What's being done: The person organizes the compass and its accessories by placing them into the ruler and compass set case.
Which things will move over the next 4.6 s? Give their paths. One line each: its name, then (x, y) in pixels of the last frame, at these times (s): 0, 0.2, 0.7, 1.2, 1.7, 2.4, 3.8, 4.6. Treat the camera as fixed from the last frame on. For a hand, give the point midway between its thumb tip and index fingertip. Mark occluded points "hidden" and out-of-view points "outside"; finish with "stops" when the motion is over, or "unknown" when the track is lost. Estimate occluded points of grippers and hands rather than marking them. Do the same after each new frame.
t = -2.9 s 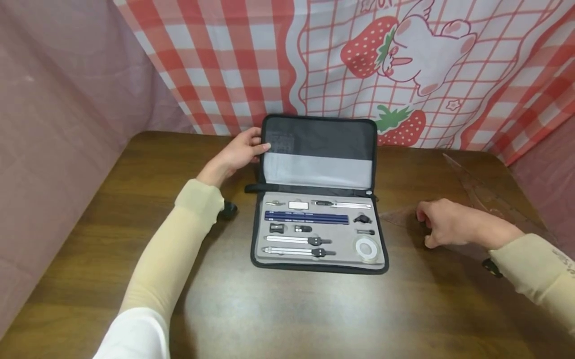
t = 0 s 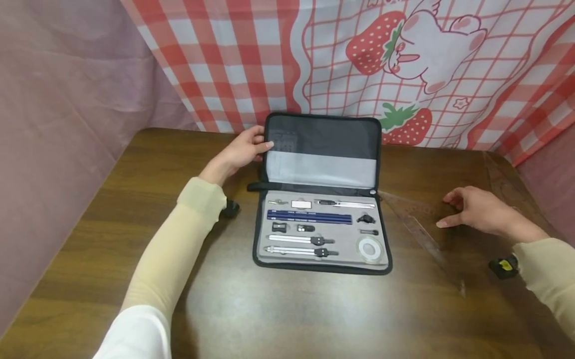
right hand: (443, 212) (444, 214) (454, 205) (457, 228) (450, 225) (415, 215) (415, 225) (415, 219)

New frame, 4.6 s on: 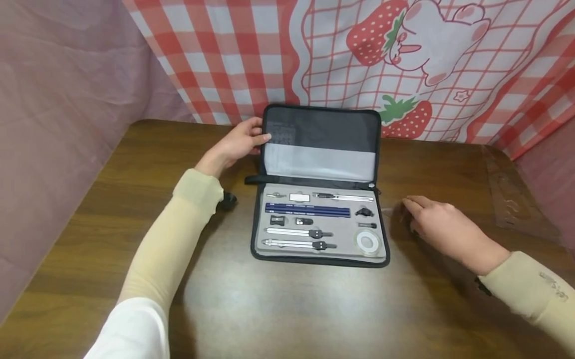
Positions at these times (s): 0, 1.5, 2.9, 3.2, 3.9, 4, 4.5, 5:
clear set square with protractor cutout: (437, 225) (449, 223) (442, 220) (444, 218) (445, 215) (446, 215) (443, 218) (442, 221)
left hand: (277, 131) (294, 138) (423, 220) (424, 218) (420, 209) (420, 210) (426, 224) (438, 227)
right hand: (414, 214) (454, 228) (454, 210) (451, 207) (454, 193) (448, 193) (440, 229) (440, 229)

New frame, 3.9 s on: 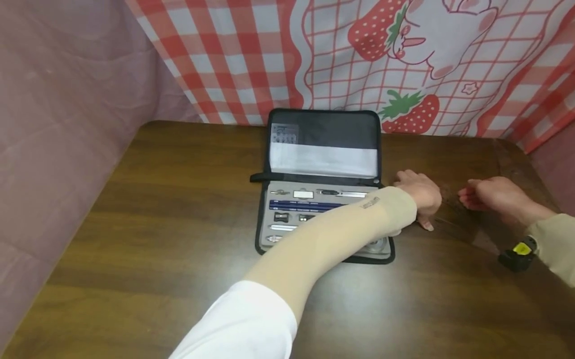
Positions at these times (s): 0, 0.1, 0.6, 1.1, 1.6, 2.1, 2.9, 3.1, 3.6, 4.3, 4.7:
clear set square with protractor cutout: (454, 211) (454, 211) (450, 215) (449, 217) (455, 234) (455, 236) (441, 256) (433, 257) (434, 254) (435, 254) (439, 252)
left hand: (428, 206) (427, 206) (432, 220) (445, 223) (440, 237) (435, 247) (422, 249) (420, 250) (416, 247) stops
right hand: (463, 188) (456, 188) (447, 226) (447, 226) (455, 218) (444, 223) (459, 210) (469, 211) stops

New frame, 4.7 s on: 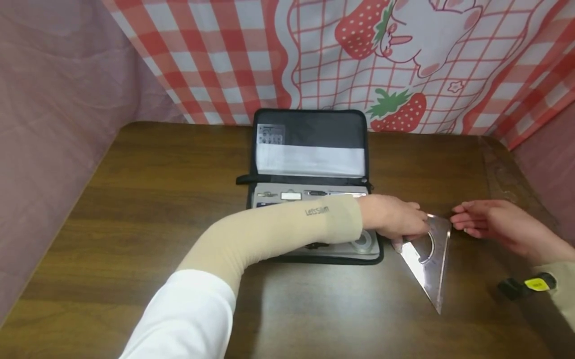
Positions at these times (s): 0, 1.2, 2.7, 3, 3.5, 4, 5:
clear set square with protractor cutout: (429, 250) (441, 210) (337, 107) (328, 119) (321, 128) (319, 130) (314, 143)
left hand: (406, 245) (262, 107) (274, 122) stops
right hand: (457, 208) (459, 190) (349, 83) (340, 92) (329, 103) (328, 104) (317, 123)

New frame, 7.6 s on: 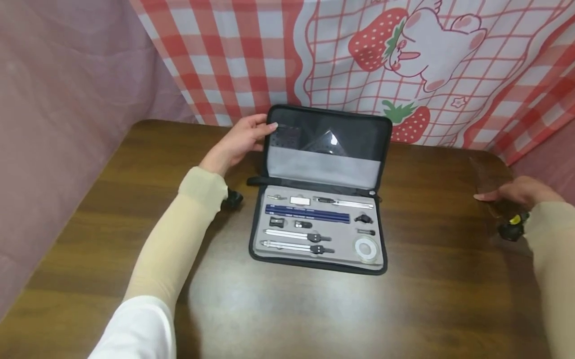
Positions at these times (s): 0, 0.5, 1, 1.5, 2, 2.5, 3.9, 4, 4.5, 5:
clear set square with curved cutouts: (499, 197) (490, 205) (481, 213) (471, 222) (468, 224) (464, 237) (465, 249) (467, 250) (468, 251) (466, 223)

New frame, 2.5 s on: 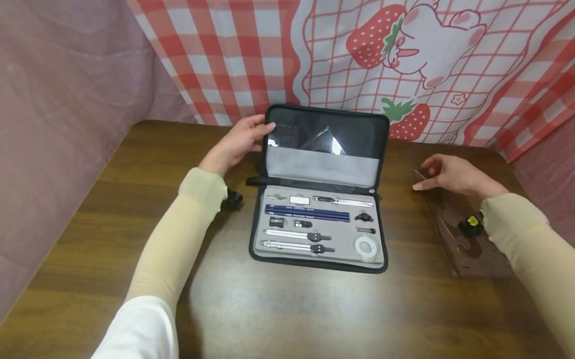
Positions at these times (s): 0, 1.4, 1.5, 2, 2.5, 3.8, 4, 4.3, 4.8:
clear set square with curved cutouts: (464, 235) (466, 247) (468, 248) (469, 249) (467, 221) (457, 194) (456, 189) (448, 182) (448, 183)
right hand: (423, 180) (422, 180) (423, 179) (420, 189) (420, 196) (393, 206) (398, 210) (408, 211) (409, 209)

